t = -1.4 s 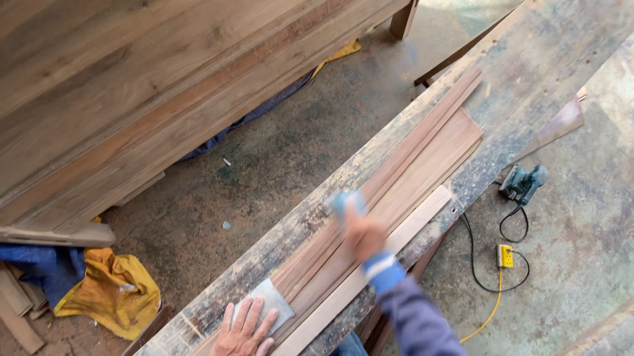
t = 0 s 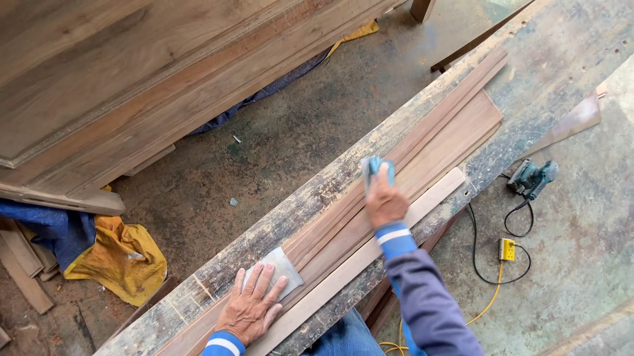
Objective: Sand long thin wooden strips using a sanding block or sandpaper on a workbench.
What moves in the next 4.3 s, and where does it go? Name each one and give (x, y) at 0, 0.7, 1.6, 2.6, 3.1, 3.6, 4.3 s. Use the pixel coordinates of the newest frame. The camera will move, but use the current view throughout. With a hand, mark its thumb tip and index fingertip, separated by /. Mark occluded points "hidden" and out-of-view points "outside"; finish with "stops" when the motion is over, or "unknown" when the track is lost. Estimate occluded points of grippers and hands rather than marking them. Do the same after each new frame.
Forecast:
blue sanding block: (377, 172) (338, 201) (309, 225) (311, 240) (311, 244) (271, 293) (317, 243)
gray sandpaper sheet: (275, 274) (273, 273) (231, 313) (205, 330) stops
long thin reddish wooden strips: (349, 208) (342, 212) (322, 232) (299, 257) stops
left hand: (282, 307)/(285, 278) (282, 305)/(283, 278) (236, 345)/(240, 315) outside/(213, 337) stops
right hand: (359, 191)/(365, 185) (343, 199)/(349, 194) (312, 230)/(314, 214) (300, 252)/(312, 245) (302, 252)/(318, 238) (278, 275)/(299, 264) (295, 263)/(302, 261)

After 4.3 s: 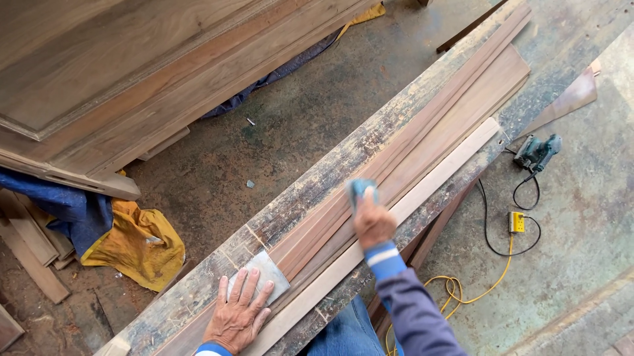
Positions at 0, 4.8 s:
blue sanding block: (362, 194) (525, 31)
right hand: (341, 215)/(348, 212) (518, 41)/(532, 26)

